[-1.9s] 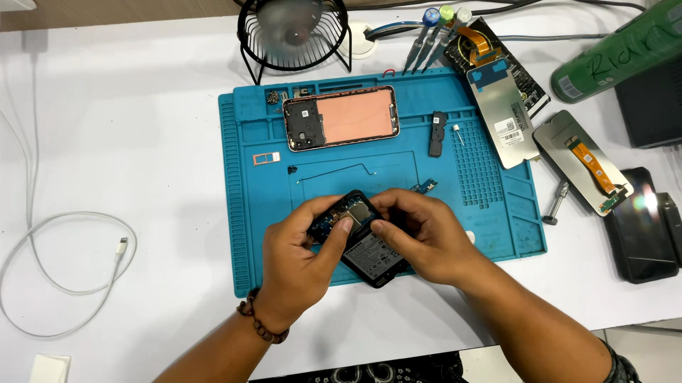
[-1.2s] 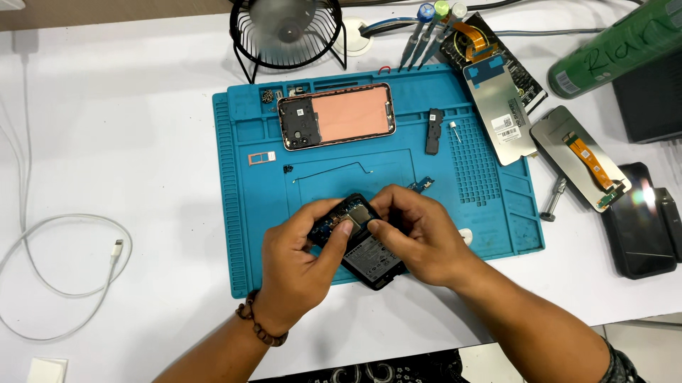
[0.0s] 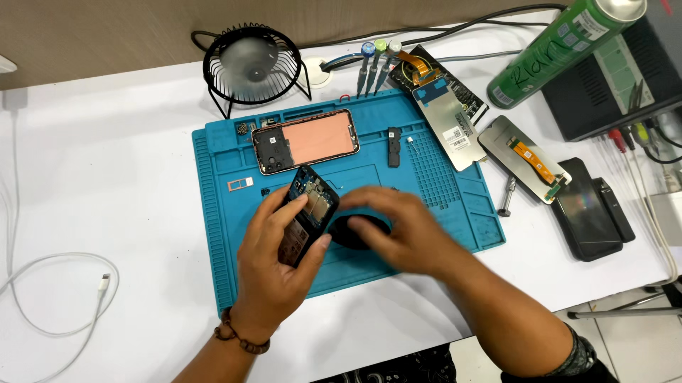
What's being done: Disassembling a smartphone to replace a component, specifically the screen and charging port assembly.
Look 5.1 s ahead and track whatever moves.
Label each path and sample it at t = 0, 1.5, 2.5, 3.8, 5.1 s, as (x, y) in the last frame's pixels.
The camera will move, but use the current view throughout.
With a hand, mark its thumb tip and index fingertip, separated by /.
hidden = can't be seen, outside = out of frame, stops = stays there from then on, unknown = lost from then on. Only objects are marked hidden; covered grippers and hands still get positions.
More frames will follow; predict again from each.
black phone chassis with motherboard: (306, 216) (274, 218) (254, 223) (229, 222) (237, 228)
replacement screen with barcode label and orange flex cable: (449, 123) (476, 79) (498, 205) (475, 226) (473, 231)
left hand: (323, 239)/(303, 199) (280, 233)/(272, 192) (229, 226)/(243, 187) (196, 234)/(200, 175) (227, 254)/(211, 197)
right hand: (351, 221)/(335, 207) (488, 125)/(505, 104) (549, 225)/(584, 119) (519, 238)/(548, 164) (509, 254)/(573, 169)

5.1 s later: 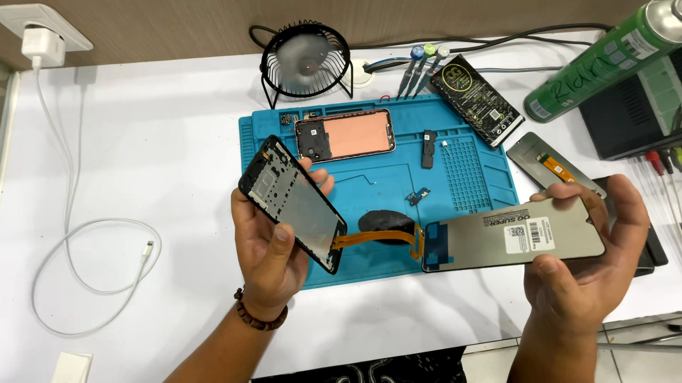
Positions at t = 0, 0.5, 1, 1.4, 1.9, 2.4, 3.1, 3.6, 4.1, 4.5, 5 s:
black phone chassis with motherboard: (293, 205) (309, 202) (321, 206) (319, 208) (316, 206) (305, 202) (310, 204) (313, 205) (318, 205) (318, 205) (327, 207)
replacement screen with barcode label and orange flex cable: (511, 233) (442, 224) (420, 236) (417, 238) (426, 237) (425, 231) stops
left hand: (284, 227)/(270, 176) (316, 228)/(292, 184) (330, 241)/(306, 195) (327, 243)/(305, 199) (319, 238)/(300, 191) (304, 231)/(284, 186) (313, 233)/(291, 189) (316, 236)/(296, 191) (321, 235)/(300, 191) (321, 234)/(300, 190) (336, 237)/(308, 194)
right hand: (546, 259)/(617, 182) (460, 245)/(486, 183) (443, 263)/(452, 207) (432, 264)/(435, 218) (346, 266)/(341, 237) (362, 241)/(348, 235) (356, 248)/(347, 241) (358, 248)/(349, 238) (357, 245)/(348, 241) (359, 244)/(343, 241) (351, 250)/(348, 229)

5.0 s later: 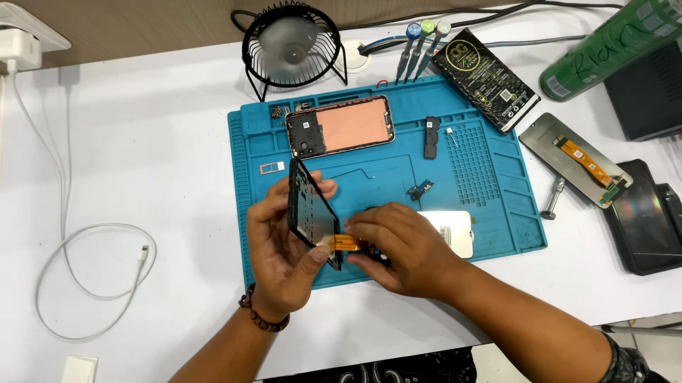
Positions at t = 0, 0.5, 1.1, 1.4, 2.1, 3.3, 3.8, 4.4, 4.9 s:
black phone chassis with motherboard: (314, 213) (318, 212) (323, 206) (333, 211) (331, 211) (322, 207) (332, 215) (336, 222) (336, 222)
replacement screen with barcode label and orange flex cable: (428, 231) (418, 236) (418, 236) (418, 237) (417, 234) (382, 208) (388, 205) (394, 208) (366, 216)
left hand: (324, 246)/(294, 199) (334, 248)/(304, 200) (342, 247)/(317, 201) (348, 250)/(328, 205) (346, 249)/(326, 204) (335, 243)/(311, 201) (338, 253)/(312, 207) (344, 262)/(314, 213) (346, 266)/(314, 214)
right hand: (347, 254)/(342, 232) (375, 257)/(367, 215) (442, 273)/(431, 208) (440, 275)/(429, 208) (448, 263)/(427, 209) (374, 259)/(386, 148) (373, 273)/(394, 155) (376, 274)/(410, 152) (360, 278)/(375, 169)

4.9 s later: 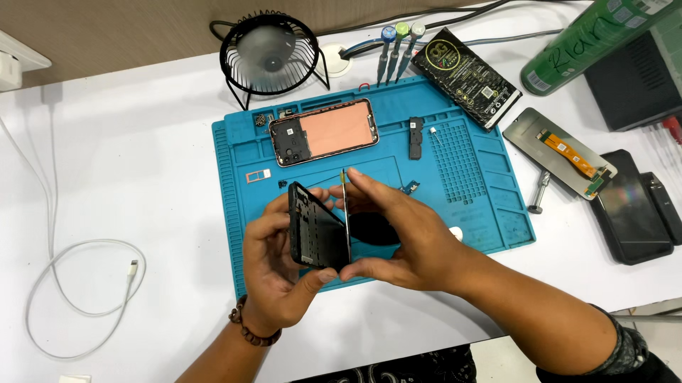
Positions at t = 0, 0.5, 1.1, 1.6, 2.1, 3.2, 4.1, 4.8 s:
replacement screen with barcode label and orange flex cable: (346, 220) (334, 222) (325, 224) (322, 231) (315, 236) (316, 232) (321, 225) (326, 224)
left hand: (328, 272)/(293, 221) (334, 268)/(303, 213) (333, 265)/(303, 213) (314, 268)/(283, 201) (280, 246)/(278, 196) (268, 249)/(280, 199) (273, 228)/(283, 196) (275, 231)/(293, 195)
right hand: (345, 282)/(353, 173) (338, 279)/(341, 188) (331, 272)/(324, 213) (324, 276)/(317, 218) (316, 266)/(311, 228) (318, 258)/(322, 216) (327, 247)/(339, 212) (335, 251)/(347, 219)

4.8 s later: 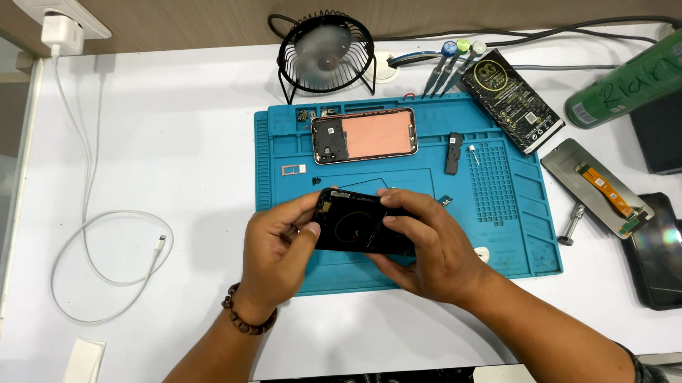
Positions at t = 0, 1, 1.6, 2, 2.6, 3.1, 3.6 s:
black phone chassis with motherboard: (364, 221) (366, 220) (366, 219) (370, 214) (382, 230) (395, 271) (373, 234)
replacement screen with barcode label and orange flex cable: (364, 224) (366, 224) (366, 223) (370, 218) (382, 235) (397, 275) (373, 238)
left hand: (313, 225)/(335, 192) (309, 222)/(328, 191) (312, 223)/(327, 189) (314, 217)/(321, 204) (325, 243)/(327, 226) (353, 309)/(352, 285) (328, 257)/(328, 222)
right hand: (368, 252)/(390, 222) (366, 242)/(388, 239) (367, 242)/(389, 232) (369, 240)/(392, 222) (383, 270)/(414, 238) (421, 299)/(431, 250) (373, 280)/(415, 248)

